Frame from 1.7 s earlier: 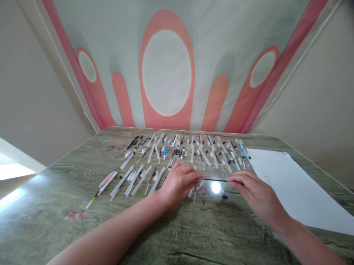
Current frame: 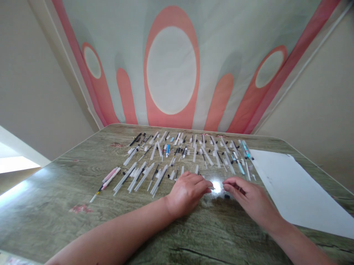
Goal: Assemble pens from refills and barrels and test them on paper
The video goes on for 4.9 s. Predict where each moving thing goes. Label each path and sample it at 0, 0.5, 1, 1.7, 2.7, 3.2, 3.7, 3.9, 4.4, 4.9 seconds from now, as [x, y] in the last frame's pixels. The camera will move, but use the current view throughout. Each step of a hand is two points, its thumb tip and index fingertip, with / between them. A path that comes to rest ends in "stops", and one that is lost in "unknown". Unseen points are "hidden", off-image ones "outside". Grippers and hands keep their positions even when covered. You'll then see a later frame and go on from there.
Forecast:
small black end plug: [227, 197] [224, 193] [220, 189] [226, 186] [222, 189] [220, 192] [218, 193] [218, 193] [222, 190] [220, 191]
right hand: [226, 188]/[225, 189] [225, 191]/[224, 192] [221, 193]/[220, 189] [228, 189]/[226, 187] [224, 193]/[218, 188] stops

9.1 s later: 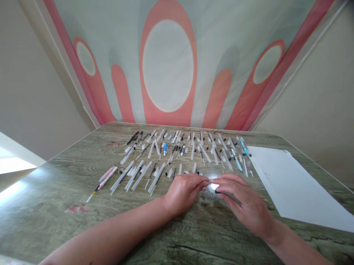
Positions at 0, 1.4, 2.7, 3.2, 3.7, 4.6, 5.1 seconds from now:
small black end plug: [217, 191] [218, 186] [216, 190] [214, 193] [211, 182] [217, 189] [215, 191]
left hand: [207, 186]/[212, 184] [210, 189]/[215, 188] [211, 189]/[209, 203] [211, 193]/[213, 203] [207, 185]/[211, 185] [211, 190]/[213, 188] [210, 192]/[214, 189]
right hand: [222, 197]/[217, 193] [221, 189]/[219, 187] [218, 194]/[214, 187] [220, 198]/[214, 198] [228, 176]/[225, 179] [218, 191]/[216, 189] [219, 193]/[217, 193]

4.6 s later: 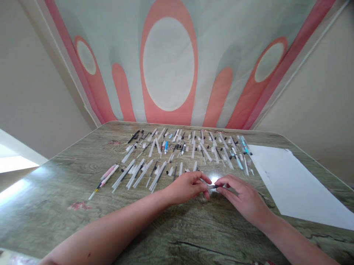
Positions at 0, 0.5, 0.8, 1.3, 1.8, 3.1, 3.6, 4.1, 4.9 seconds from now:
translucent pen barrel: [206, 185] [206, 185] [206, 185] [203, 169] [198, 171] stops
small black end plug: [217, 187] [215, 189] [216, 190] [221, 180] [212, 188] stops
left hand: [211, 187]/[213, 186] [211, 190]/[214, 187] [212, 191]/[215, 188] [200, 169]/[201, 166] [204, 171]/[202, 169] [204, 173]/[203, 168] [203, 172]/[201, 170] [203, 172]/[202, 168] [201, 169]/[203, 170]
right hand: [219, 189]/[216, 187] [219, 191]/[217, 191] [217, 193]/[215, 192] [222, 184]/[221, 187] [212, 190]/[215, 194] stops

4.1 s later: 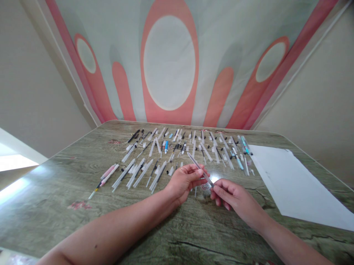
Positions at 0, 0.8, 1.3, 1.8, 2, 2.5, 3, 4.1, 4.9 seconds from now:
translucent pen barrel: [201, 169] [200, 170] [199, 170] [199, 169] [199, 170] [201, 171] [200, 170] [215, 197] [273, 183]
small black end plug: [213, 186] [213, 186] [213, 185] [215, 185] [215, 184] [216, 185] [216, 185] [220, 224] [300, 193]
left hand: [204, 172]/[203, 168] [202, 169]/[203, 170] [202, 169]/[202, 169] [202, 169]/[202, 169] [202, 169]/[202, 169] [203, 171]/[203, 171] [202, 170]/[202, 171] [216, 188]/[220, 192] [220, 217]/[227, 218]
right hand: [215, 188]/[213, 197] [215, 188]/[214, 196] [216, 189]/[214, 190] [218, 190]/[215, 193] [219, 189]/[217, 192] [218, 188]/[218, 198] [217, 188]/[218, 199] [223, 188]/[216, 179] [246, 170]/[239, 174]

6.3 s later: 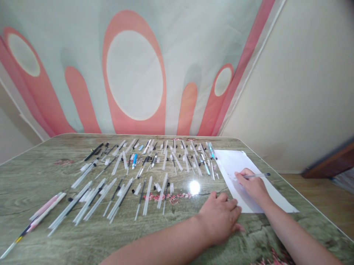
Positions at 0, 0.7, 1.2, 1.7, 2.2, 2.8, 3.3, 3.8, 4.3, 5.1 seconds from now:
translucent pen barrel: [252, 176] [251, 176] [251, 176] [252, 176] [254, 176] [260, 177] [248, 172] [247, 167] [203, 188] [201, 192]
small black end plug: [268, 174] [267, 174] [267, 173] [267, 172] [270, 174] [278, 180] [248, 183] [252, 187] hidden hidden
translucent pen cap: [171, 188] [171, 188] [171, 188] [171, 188] [171, 188] [171, 188] [175, 187] [178, 185] [182, 184] [187, 184]
left hand: [250, 234]/[241, 213] [251, 233]/[242, 212] [248, 230]/[242, 212] [246, 229]/[241, 212] [247, 229]/[242, 212] [203, 202]/[202, 202] [182, 193]/[181, 191] [183, 187]/[185, 189] [184, 181]/[180, 180] [186, 187]/[182, 181]
right hand: [237, 174]/[241, 181] [237, 174]/[241, 182] [238, 174]/[241, 182] [239, 175]/[242, 183] [240, 174]/[243, 181] [244, 171]/[244, 173] [249, 170]/[247, 164] [243, 163]/[245, 155] [198, 193]/[195, 185] [200, 195]/[193, 187]

